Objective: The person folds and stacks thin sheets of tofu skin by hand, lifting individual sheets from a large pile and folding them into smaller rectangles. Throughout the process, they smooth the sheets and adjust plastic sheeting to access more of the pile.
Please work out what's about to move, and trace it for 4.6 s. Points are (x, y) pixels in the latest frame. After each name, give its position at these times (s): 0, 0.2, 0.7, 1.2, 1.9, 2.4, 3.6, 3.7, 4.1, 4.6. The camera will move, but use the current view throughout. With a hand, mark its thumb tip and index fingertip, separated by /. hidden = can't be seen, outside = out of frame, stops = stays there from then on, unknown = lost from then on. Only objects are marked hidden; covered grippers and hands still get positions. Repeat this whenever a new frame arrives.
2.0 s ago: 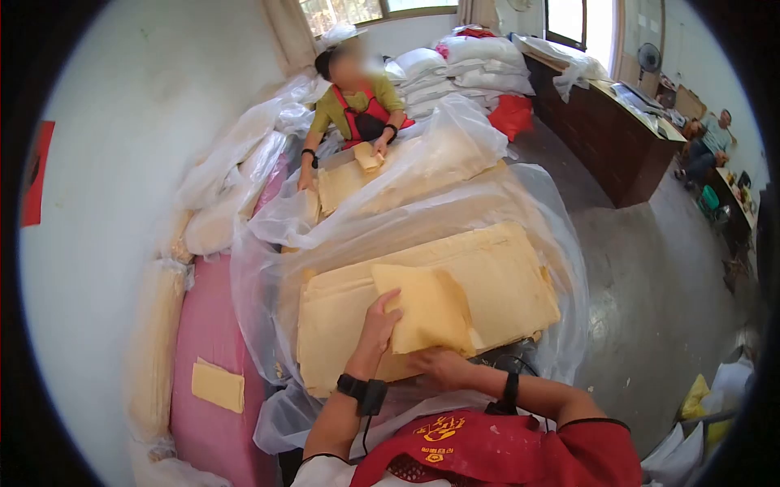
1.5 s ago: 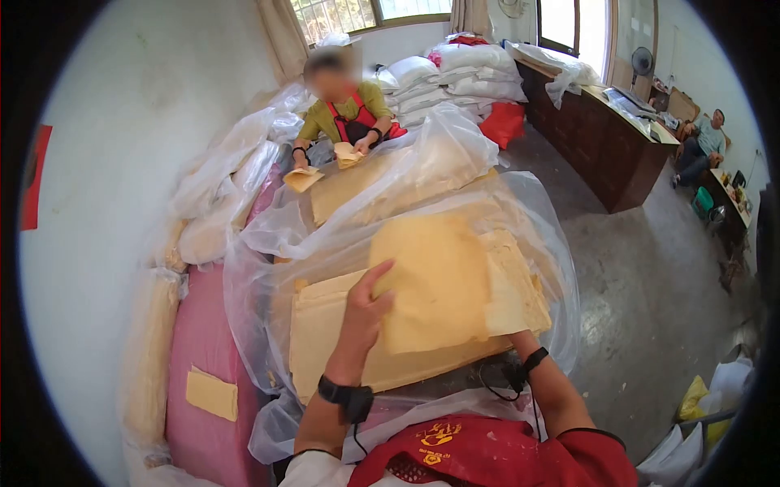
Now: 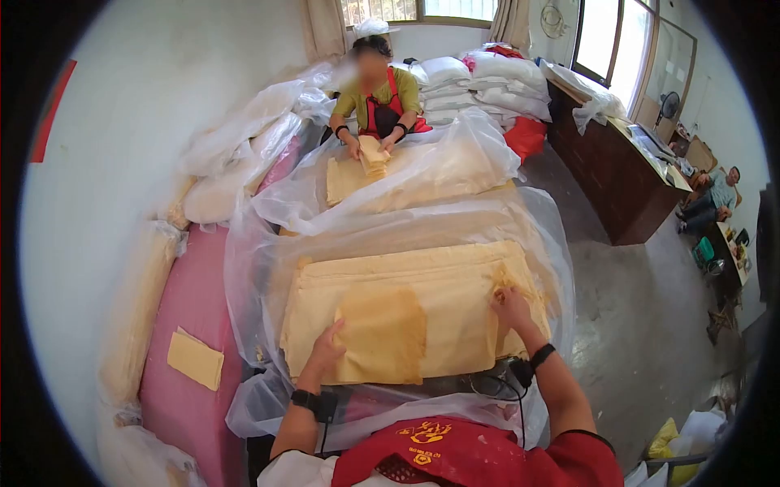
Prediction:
tofu skin sheet with dark patch: (408, 329) (398, 324) (412, 325) (423, 327) (384, 330) (383, 326) (405, 324) (405, 327) (310, 297) (204, 336)
left hand: (342, 348)/(342, 320) (335, 339)/(330, 310) (355, 349)/(349, 322) (360, 327)/(354, 305) (336, 323)/(347, 322) (352, 342)/(343, 331) (401, 333)/(397, 303) (403, 326)/(400, 301) (272, 311)/(273, 310) (312, 355)/(292, 340)
right hand: (492, 300)/(499, 287) (495, 286)/(507, 269) (476, 313)/(487, 311) (507, 302)/(511, 300) (384, 338)/(379, 318) (389, 366)/(386, 332) (437, 338)/(444, 334) (431, 339)/(436, 331) (418, 303)/(417, 288) (415, 373)/(410, 344)

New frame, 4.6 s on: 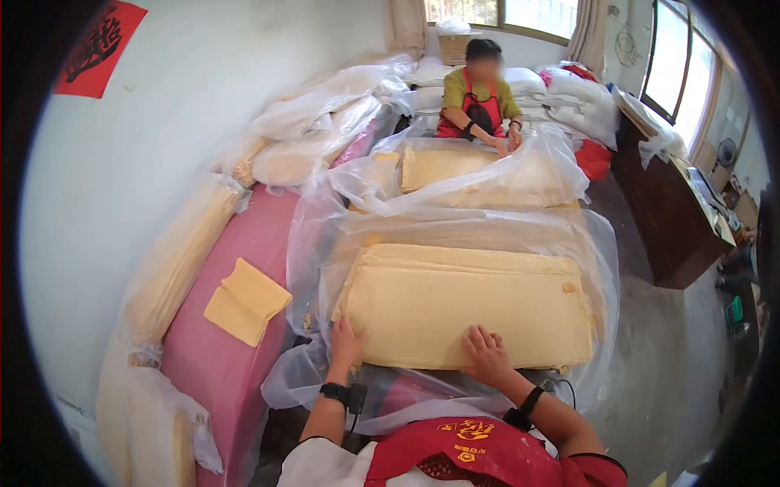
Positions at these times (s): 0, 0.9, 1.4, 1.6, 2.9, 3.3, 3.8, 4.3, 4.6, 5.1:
yellow tofu skin sheet: (463, 317) (454, 306) (446, 309) (449, 310) (630, 256) (666, 235) (687, 261) (660, 232) (512, 281) (288, 305)
yellow tofu skin sheet: hidden hidden hidden hidden (446, 311) (446, 311) (446, 311) (467, 315) (412, 319) hidden
left hand: (365, 332)/(348, 314) (406, 301)/(405, 286) (391, 335)/(389, 321) (392, 331)/(389, 319) (477, 350)/(481, 324) (474, 365)/(481, 323) (407, 359)/(424, 342) (339, 308)/(336, 293) (272, 268)/(259, 253) (189, 196)/(164, 161)
right hand: (465, 367)/(469, 337) (417, 323)/(413, 312) (395, 337)/(397, 321) (401, 329)/(406, 329) (708, 218)/(703, 212) (751, 178)/(748, 178) unknown

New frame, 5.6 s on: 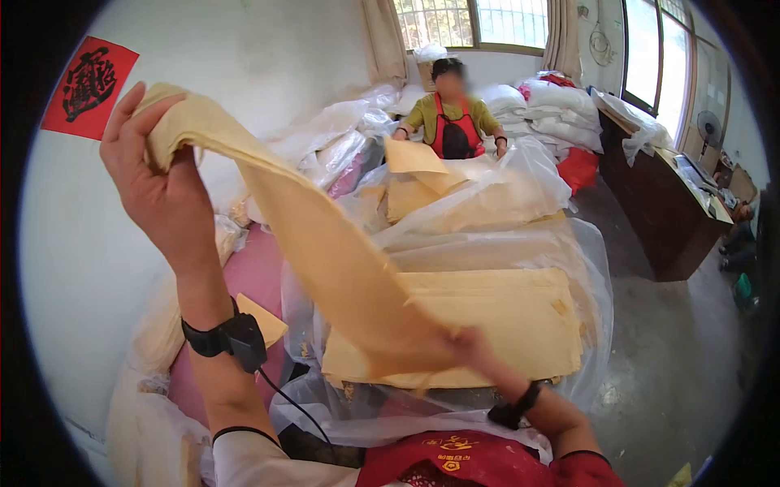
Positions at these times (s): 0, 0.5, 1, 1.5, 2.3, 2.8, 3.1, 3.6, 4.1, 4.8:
yellow tofu skin sheet: (327, 250) (445, 328) (437, 336) (419, 334) (431, 329) (454, 333) (469, 333) (461, 334) (462, 335) (470, 334)
left hand: (181, 127)/(180, 96) (342, 359)/(344, 346) (349, 358)/(341, 341) (347, 358)/(345, 347) (343, 370)/(341, 353) (381, 342)/(373, 323) (384, 344)/(376, 323) (419, 326)/(416, 319) (418, 325)/(415, 322) (420, 320)/(415, 315)
right hand: (441, 341)/(448, 343) (544, 368)/(540, 354) (396, 366)/(394, 352) (363, 364)/(365, 364) (445, 325)/(444, 326) (430, 326)/(427, 329) (505, 357)/(498, 362) (494, 361)/(490, 365) stops

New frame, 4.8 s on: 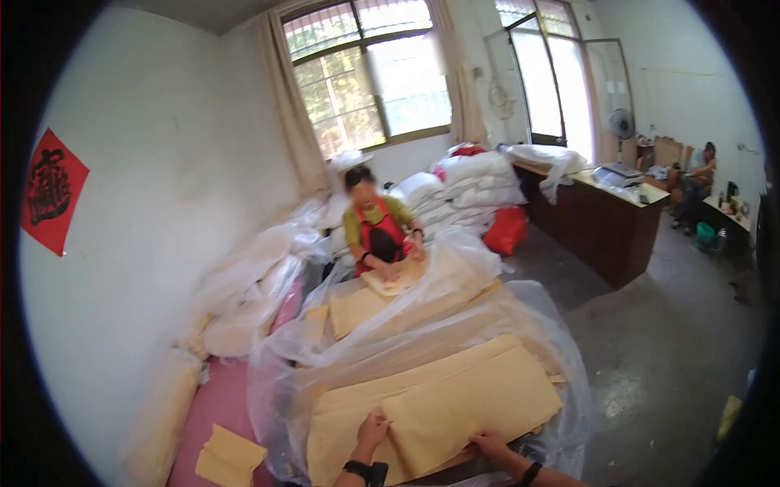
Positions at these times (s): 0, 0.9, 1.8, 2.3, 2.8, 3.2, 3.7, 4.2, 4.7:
yellow tofu skin sheet: (439, 420) (444, 419) (467, 376) (460, 415) (445, 395) (433, 425) (409, 424) (406, 430) (418, 435)
left hand: (388, 422)/(382, 418) (414, 449)/(403, 439) (439, 469)/(442, 442) (416, 429)/(407, 417) (388, 411)/(385, 389) (379, 450)/(378, 436) (382, 446)/(379, 436) (385, 448)/(377, 437) (413, 446)/(407, 426)
right hand: (470, 438)/(465, 442) (487, 427)/(493, 417) (495, 359)/(498, 359) (442, 470)/(435, 460) (477, 411)/(477, 394) (488, 429)/(491, 413) (413, 462)/(396, 451) (416, 479)/(399, 459) (447, 430)/(446, 431)

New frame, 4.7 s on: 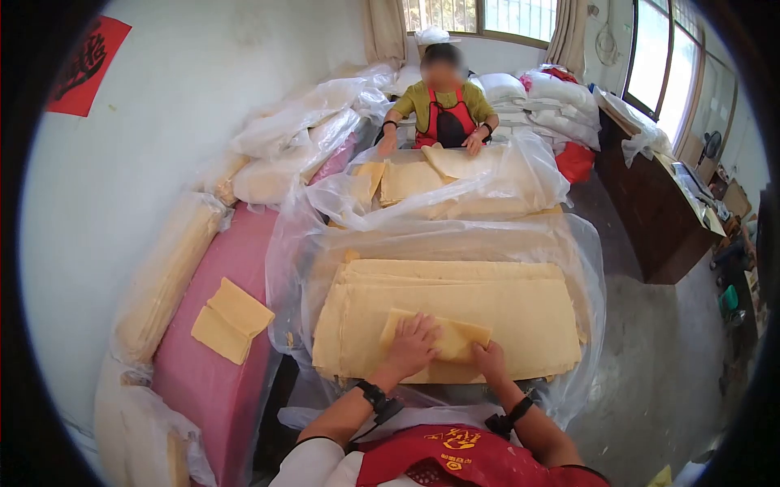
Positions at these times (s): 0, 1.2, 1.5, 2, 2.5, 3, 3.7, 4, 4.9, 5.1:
yellow tofu skin sheet: (441, 337) (214, 318) stops
yellow tofu skin sheet: hidden (440, 326) (440, 326) (455, 330) (436, 331) (442, 333) (435, 322) (498, 316) (502, 323) (494, 326)
left hand: (436, 349)/(440, 324) (279, 340)/(266, 336) (352, 347)/(339, 336) (369, 360)/(358, 341) (366, 354)/(369, 350) (369, 354)/(372, 356) (374, 344)/(364, 320) (403, 348)/(390, 320) (457, 342)/(453, 320) (445, 347)/(448, 330)
right hand: (474, 342)/(472, 343) (441, 370)/(440, 352) (439, 383)/(431, 356) (423, 378)/(421, 354) (376, 354)/(379, 351) (383, 353)/(387, 353) (459, 327)/(455, 326) (556, 312)/(552, 306) (464, 370)/(478, 350) (486, 358)/(484, 359)

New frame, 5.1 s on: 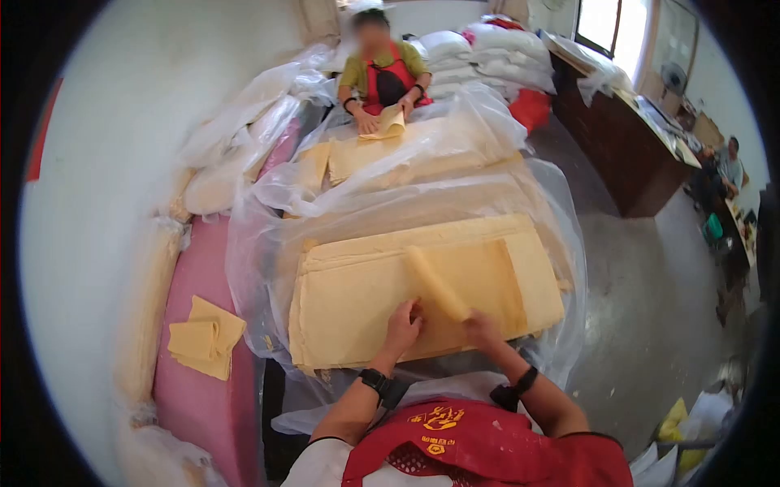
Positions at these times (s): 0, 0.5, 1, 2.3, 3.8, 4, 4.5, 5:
yellow tofu skin sheet: (466, 290) (577, 239) (454, 292) (400, 312) (364, 315) (380, 322) (394, 339) (403, 335)
left hand: (419, 321)/(418, 303) (420, 317)/(418, 301) (407, 312)/(396, 293) (405, 370)/(406, 339) (364, 355)/(338, 333) (383, 375)/(373, 352) (356, 343)/(345, 335) (393, 345)/(395, 324)
right hand: (464, 325)/(463, 326) (654, 222)/(648, 211) (431, 352)/(429, 346) (480, 302)/(484, 292) (402, 342)/(380, 324) (403, 356)/(393, 343) (423, 318)/(429, 310) (424, 314)/(424, 307)

